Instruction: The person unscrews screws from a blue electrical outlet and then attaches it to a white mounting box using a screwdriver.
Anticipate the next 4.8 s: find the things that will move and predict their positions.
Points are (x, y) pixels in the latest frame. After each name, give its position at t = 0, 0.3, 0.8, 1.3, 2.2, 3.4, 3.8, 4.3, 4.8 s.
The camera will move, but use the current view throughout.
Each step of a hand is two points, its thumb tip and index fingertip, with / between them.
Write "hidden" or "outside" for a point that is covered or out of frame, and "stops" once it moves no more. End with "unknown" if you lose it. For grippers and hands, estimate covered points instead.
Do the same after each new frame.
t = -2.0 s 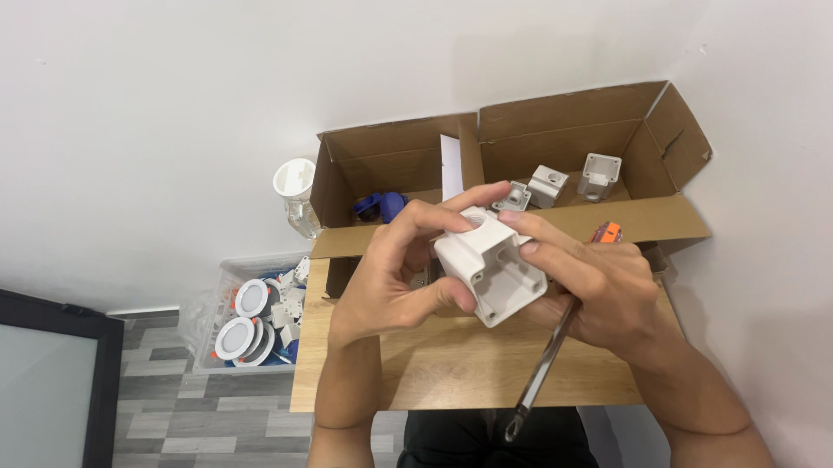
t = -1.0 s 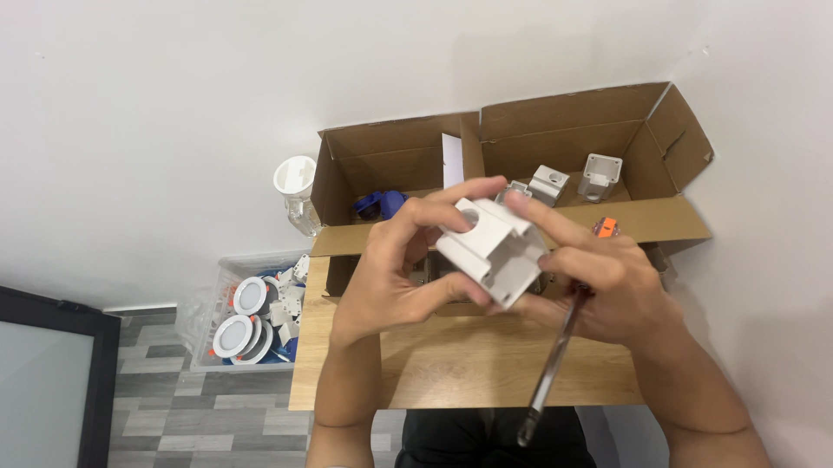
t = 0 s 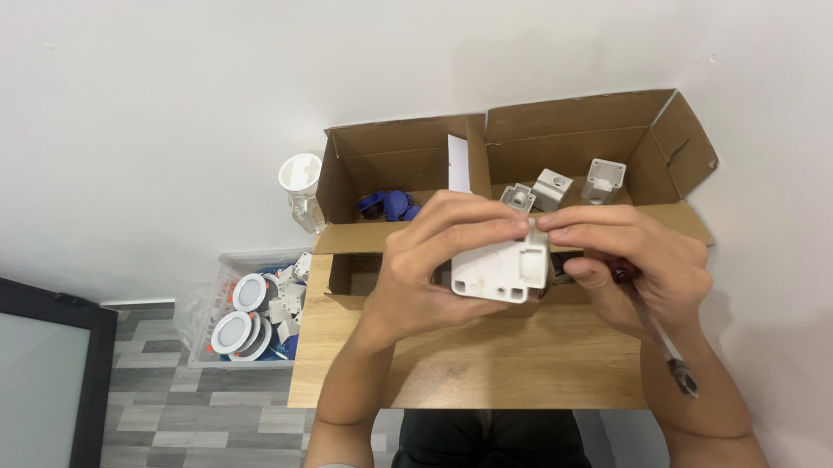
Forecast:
white mounting box: (500, 264) (504, 269) (501, 258) (507, 237) (507, 236) (585, 168) (580, 198) stops
orange-handled screwdriver: (636, 299) (633, 297) (626, 291) (630, 283) (627, 280) (619, 179) (618, 173) (544, 260) (563, 348)
left hand: (533, 290)/(522, 230) (530, 297)/(488, 236) (516, 264)/(506, 235) (518, 262)/(504, 223) (510, 260)/(490, 214) (524, 214)/(512, 179) (500, 210)/(482, 186) (278, 269)/(247, 252) (259, 316)/(240, 317)
right hand: (576, 262)/(560, 236) (557, 269)/(551, 240) (546, 260)/(550, 237) (566, 256)/(561, 229) (571, 247)/(562, 202) (566, 179)/(583, 143) (571, 164)/(595, 146) (553, 269)/(532, 252) (593, 365)/(554, 337)

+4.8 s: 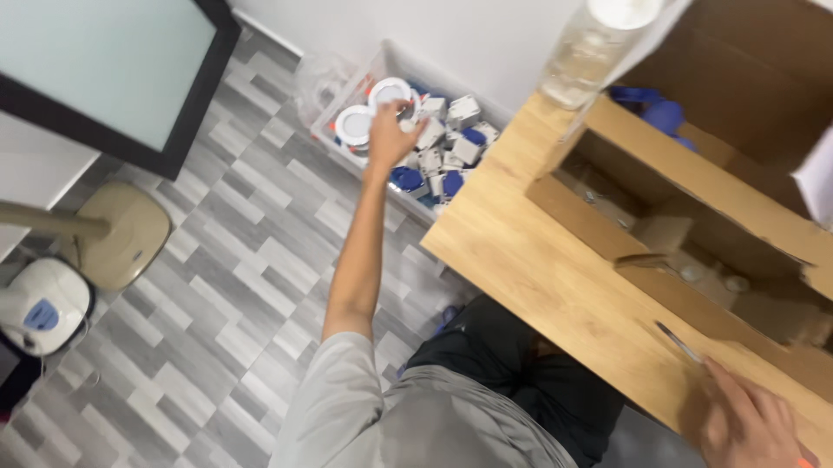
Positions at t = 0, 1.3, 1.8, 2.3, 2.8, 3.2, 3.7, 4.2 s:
orange-handled screwdriver: (713, 373) (729, 385) (750, 395) stops
white box with blue outlet: hidden (410, 155) (570, 301) (625, 344) (627, 342) (633, 347) stops
left hand: (428, 117)/(409, 104) (412, 168)/(411, 131) (551, 325)/(570, 259) (624, 350)/(643, 337) (643, 360)/(618, 331) (627, 338)/(660, 352) (653, 366)/(654, 341) (637, 347)/(639, 337)
right hand: (725, 405)/(714, 359) (714, 366)/(734, 361) (590, 358)/(641, 322) (606, 359)/(646, 326) (610, 357)/(641, 325) (608, 353)/(647, 326) (610, 352)/(652, 327) (616, 356)/(656, 328)

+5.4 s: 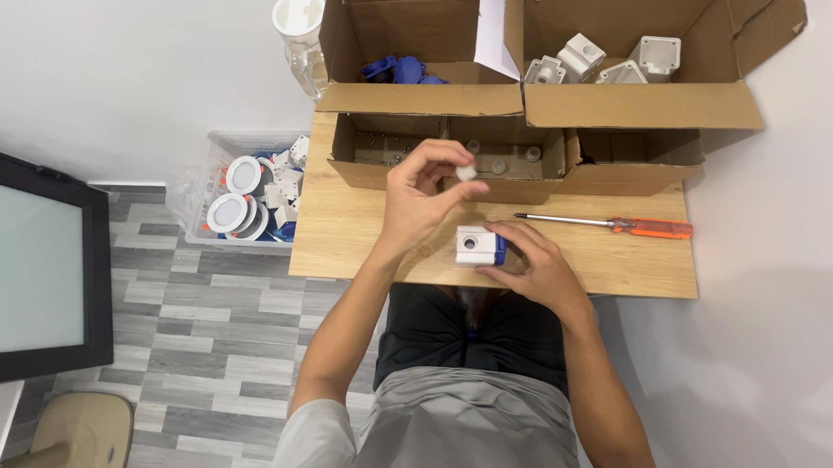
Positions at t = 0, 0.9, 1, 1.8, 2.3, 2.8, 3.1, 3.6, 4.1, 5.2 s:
orange-handled screwdriver: (607, 224) (607, 224) (607, 224) (609, 252) (604, 295) (585, 289) (586, 290) (582, 294) stops
small white plastic plug: (466, 172) (515, 151) stops
left hand: (487, 185)/(471, 158) (498, 219)/(494, 215) (508, 248)/(503, 230) (484, 263)/(477, 236) stops
right hand: (482, 269)/(485, 225) (481, 272)/(489, 224) (494, 276)/(505, 221) (632, 272)/(649, 256) (666, 307)/(668, 298) (642, 298)/(643, 294) (643, 296)/(643, 293) (633, 301)/(630, 293) (625, 320)/(631, 292) (621, 311)/(622, 299)

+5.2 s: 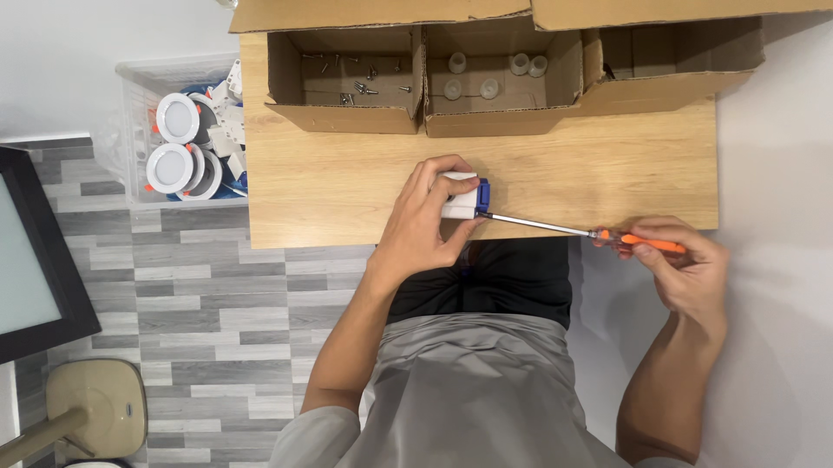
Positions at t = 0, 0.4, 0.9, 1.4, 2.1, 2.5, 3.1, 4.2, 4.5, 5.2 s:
orange-handled screwdriver: (590, 234) (589, 238) (591, 234) (593, 233) (591, 238) (595, 235) (596, 236) (593, 234) (596, 233) (611, 231)
small metal screw: hidden hidden (479, 214) (480, 214) (479, 213) (479, 212) (479, 212) (479, 214) (479, 213) (500, 206)
left hand: (483, 216)/(472, 184) (481, 216)/(471, 184) (482, 216)/(473, 184) (482, 216)/(474, 184) (483, 214)/(474, 182) (485, 215)/(474, 185) (483, 215)/(473, 185) (477, 217)/(470, 183) (477, 217)/(470, 184) (494, 206)/(494, 205)
right hand: (637, 247)/(638, 234) (670, 243)/(624, 236) (629, 254)/(648, 238) (639, 244)/(642, 232) (643, 240)/(636, 235) (636, 261)/(651, 253) (637, 255)/(649, 241) (661, 219)/(635, 224) (639, 248)/(651, 236) (653, 253)/(670, 249)

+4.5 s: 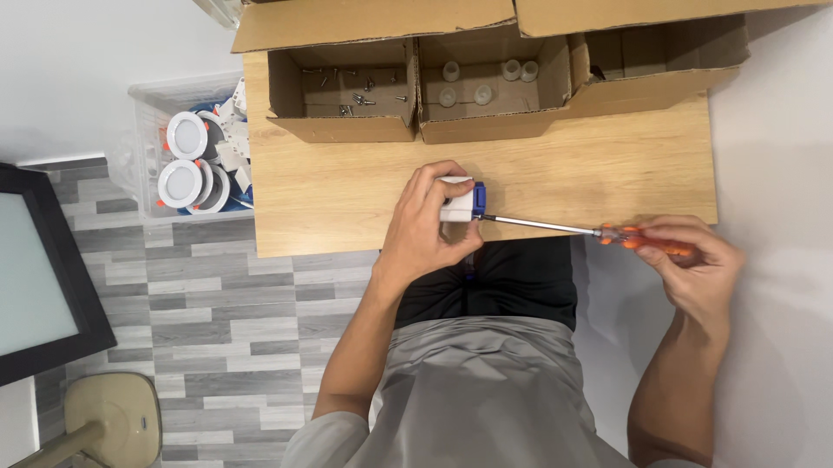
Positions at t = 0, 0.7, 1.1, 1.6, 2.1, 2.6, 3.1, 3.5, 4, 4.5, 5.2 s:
orange-handled screwdriver: (595, 233) (609, 230) (618, 236) (623, 220) (617, 235) (601, 242) (596, 244) (591, 248) stops
white box with blue outlet: (461, 200) (469, 208) (464, 201) (464, 201) (467, 213) (465, 220) stops
small metal screw: (479, 217) (495, 208) (398, 105) hidden hidden hidden hidden hidden hidden hidden hidden
left hand: (474, 220)/(465, 188) (490, 208)/(489, 208) (392, 109)/(388, 108) (488, 229)/(467, 170) (485, 233)/(477, 210) (488, 244)/(486, 215) stops
right hand: (638, 246)/(650, 234) (653, 250)/(669, 246) (671, 254)/(684, 244) (686, 244)/(693, 229) (702, 245)/(691, 236) (679, 248)/(670, 237) (667, 243)/(656, 242) (645, 252)/(639, 247) (631, 266)/(648, 256) (622, 264)/(634, 244) (625, 269)/(634, 259)

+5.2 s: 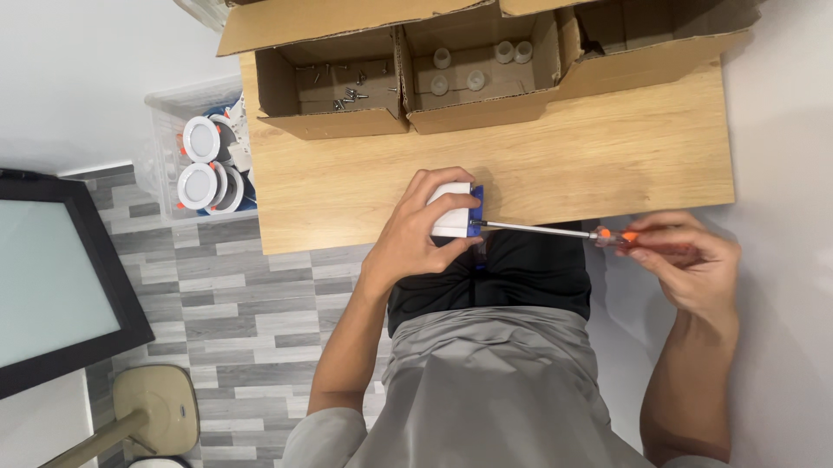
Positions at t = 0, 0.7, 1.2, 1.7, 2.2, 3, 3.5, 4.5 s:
orange-handled screwdriver: (591, 235) (591, 235) (592, 238) (594, 238) (597, 234) (598, 235) (601, 233) (611, 239)
right hand: (632, 254)/(640, 243) (631, 252)/(641, 246) (642, 236)/(639, 235) (662, 214)/(635, 233) (641, 256)/(656, 240) (674, 241)/(651, 214) (650, 249)/(665, 228) (652, 265)/(668, 262)

